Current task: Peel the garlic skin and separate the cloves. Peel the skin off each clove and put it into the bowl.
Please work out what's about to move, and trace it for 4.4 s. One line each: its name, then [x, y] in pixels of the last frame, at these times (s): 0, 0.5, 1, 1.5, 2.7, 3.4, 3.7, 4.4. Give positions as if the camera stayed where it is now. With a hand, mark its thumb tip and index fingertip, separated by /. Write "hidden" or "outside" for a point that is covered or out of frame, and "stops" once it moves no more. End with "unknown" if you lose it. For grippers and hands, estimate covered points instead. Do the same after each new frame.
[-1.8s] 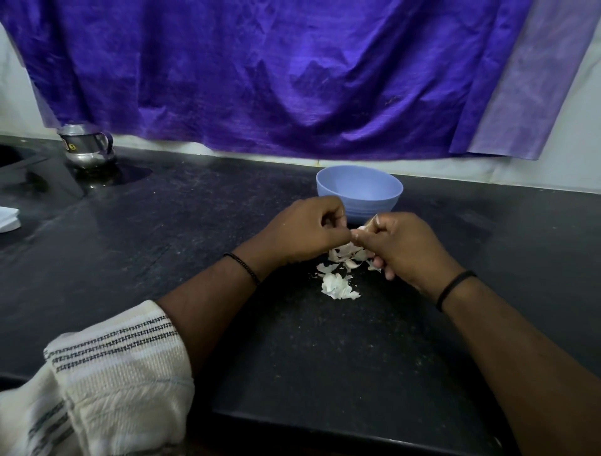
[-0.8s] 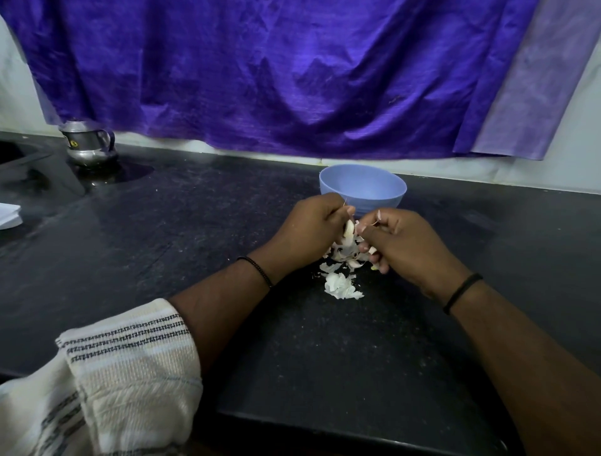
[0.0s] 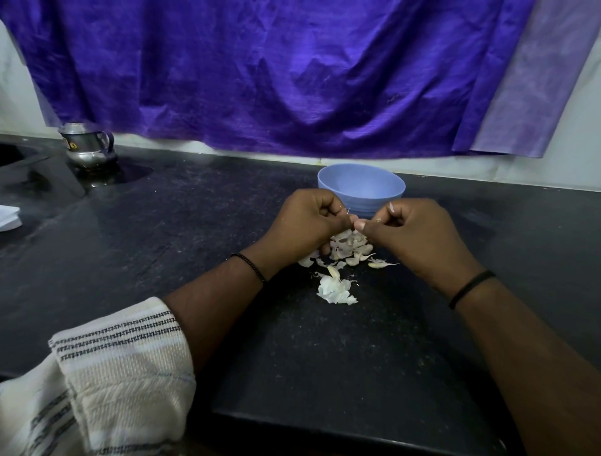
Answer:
small pale garlic clove: [355, 223] [355, 225] [367, 218] [359, 218] [355, 220] [353, 222] [353, 222] [360, 208]
left hand: [352, 219]/[340, 225] [351, 210]/[341, 221] [351, 216]/[350, 216] [350, 218]/[350, 221] [354, 228]/[345, 216] [352, 227]/[347, 220] [350, 226]/[347, 219] [352, 209]/[351, 210]
right hand: [354, 222]/[371, 235] [350, 232]/[358, 233] [374, 208]/[366, 215] [367, 213]/[360, 217] [360, 219]/[352, 227] [356, 222]/[347, 228] [355, 222]/[348, 228] [363, 208]/[352, 213]

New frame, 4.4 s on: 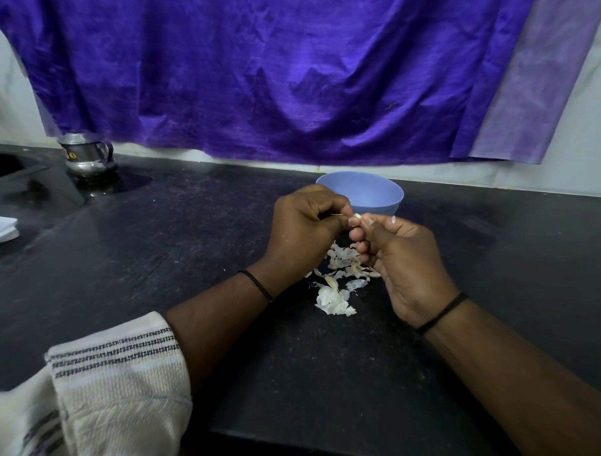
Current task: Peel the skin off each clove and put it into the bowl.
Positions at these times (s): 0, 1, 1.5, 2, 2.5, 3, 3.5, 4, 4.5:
small pale garlic clove: [358, 217] [366, 216] [358, 222] [351, 226] [358, 219] [365, 204] [360, 208] stops
thin strip of garlic skin: hidden hidden hidden hidden hidden [345, 213] [310, 276] [270, 348] [270, 348]
left hand: [350, 218]/[349, 219] [353, 215]/[357, 209] [352, 217]/[356, 218] [338, 221]/[342, 226] [337, 216]/[340, 221] [337, 211]/[337, 217] [334, 208]/[341, 201] [346, 213]/[350, 212] [344, 209]/[347, 207]
right hand: [362, 217]/[350, 223] [367, 217]/[363, 207] [360, 221]/[353, 218] [355, 228]/[348, 222] [356, 223]/[361, 211] [365, 208]/[366, 201] [363, 211]/[360, 203] [361, 216]/[365, 199] [362, 216]/[360, 203]

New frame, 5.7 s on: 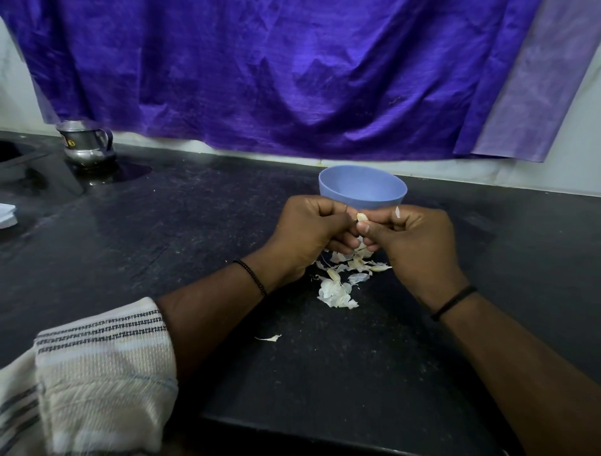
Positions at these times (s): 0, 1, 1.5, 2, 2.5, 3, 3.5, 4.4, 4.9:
small pale garlic clove: [362, 217] [359, 208] [364, 206] [367, 202] [356, 206] [357, 212] [355, 207] [363, 206] [382, 193]
left hand: [350, 222]/[355, 222] [350, 216]/[351, 220] [347, 210]/[350, 219] [345, 200]/[343, 208] [349, 203]/[353, 202] [349, 212]/[356, 212] [343, 209]/[351, 210] [341, 204]/[349, 209] [336, 201]/[343, 207]
right hand: [358, 223]/[359, 213] [359, 213]/[356, 205] [365, 206]/[363, 200] [369, 203]/[367, 192] [360, 212]/[359, 207] [360, 216]/[358, 211] [359, 210]/[359, 202] [371, 200]/[372, 195] [390, 192]/[392, 184]

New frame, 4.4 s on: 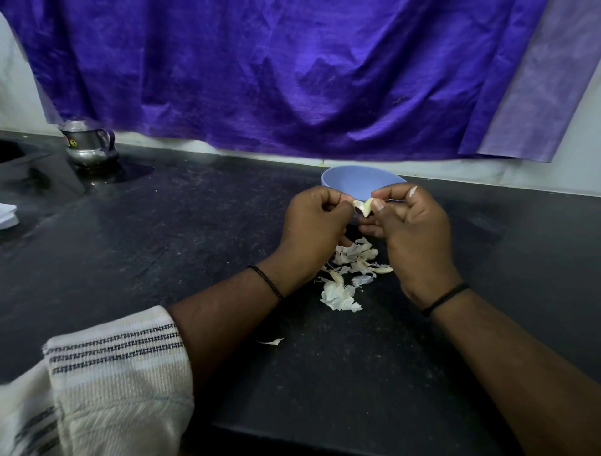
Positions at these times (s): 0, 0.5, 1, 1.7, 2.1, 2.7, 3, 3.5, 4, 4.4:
small pale garlic clove: [367, 207] [387, 194] [369, 201] [363, 204] [361, 212] [363, 212] [363, 212] [362, 215] [364, 218] [363, 213]
left hand: [344, 205]/[353, 210] [339, 202]/[346, 208] [362, 206]/[359, 210] [352, 199]/[357, 191] [352, 206]/[356, 207] [351, 208]/[360, 212] [348, 210]/[357, 213] [351, 210]/[354, 216] stops
right hand: [375, 201]/[376, 196] [395, 193]/[397, 185] [376, 201]/[375, 191] [367, 208]/[366, 202] [364, 210]/[364, 207] [367, 210]/[366, 205] [370, 208]/[366, 205] [368, 211]/[363, 208] [371, 213]/[367, 209] [371, 210]/[367, 205]

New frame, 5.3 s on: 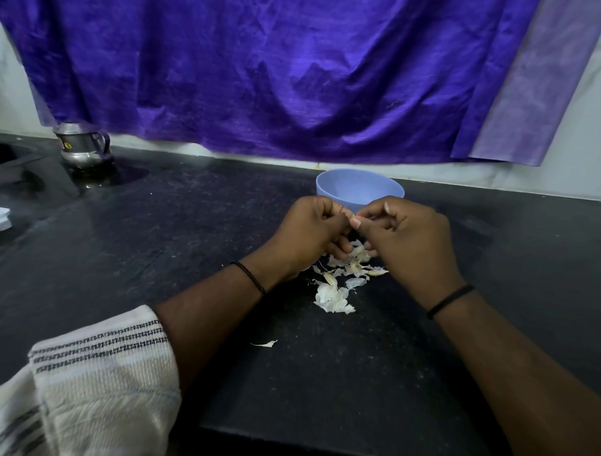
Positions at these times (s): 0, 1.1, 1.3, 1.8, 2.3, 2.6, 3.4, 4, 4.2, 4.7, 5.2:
small pale garlic clove: [351, 217] [363, 209] [365, 207] [356, 216] [354, 223] [354, 226] [354, 221] [358, 214] [359, 217] [357, 213] [357, 221]
left hand: [349, 217]/[352, 227] [337, 203]/[341, 211] [316, 193]/[321, 201] [343, 213]/[348, 205] [347, 221]/[349, 222] [348, 224]/[347, 229] [342, 218]/[339, 225] [342, 217]/[340, 225] [342, 217]/[334, 229] [348, 214]/[349, 216] [345, 220]/[344, 228]
right hand: [354, 219]/[357, 220] [367, 210]/[366, 207] [366, 206]/[369, 206] [365, 213]/[360, 209] [356, 222]/[357, 220] [356, 223]/[357, 222] [361, 218]/[353, 209] [365, 211]/[365, 205] [368, 208]/[365, 211] [364, 208]/[358, 212] [363, 215]/[356, 219]

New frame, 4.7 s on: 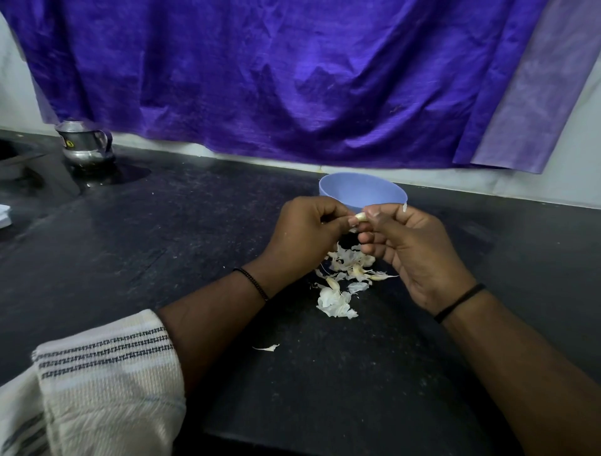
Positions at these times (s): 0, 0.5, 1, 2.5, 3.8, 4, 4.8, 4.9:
unpeeled garlic clove with papery stem: hidden hidden hidden hidden [364, 260] [364, 260] [363, 256] [362, 244]
left hand: [351, 218]/[352, 220] [349, 224]/[348, 232] [347, 218]/[344, 228] [354, 230]/[346, 235] [337, 224]/[326, 237] [330, 230]/[331, 230] [338, 232]/[339, 233] [340, 228]/[342, 228]
right hand: [368, 212]/[362, 216] [367, 219]/[360, 223] [364, 220]/[356, 218] [367, 216]/[367, 203] [381, 176]/[379, 205] [368, 231]/[368, 229] [361, 255]/[364, 251] [361, 245]/[365, 244]

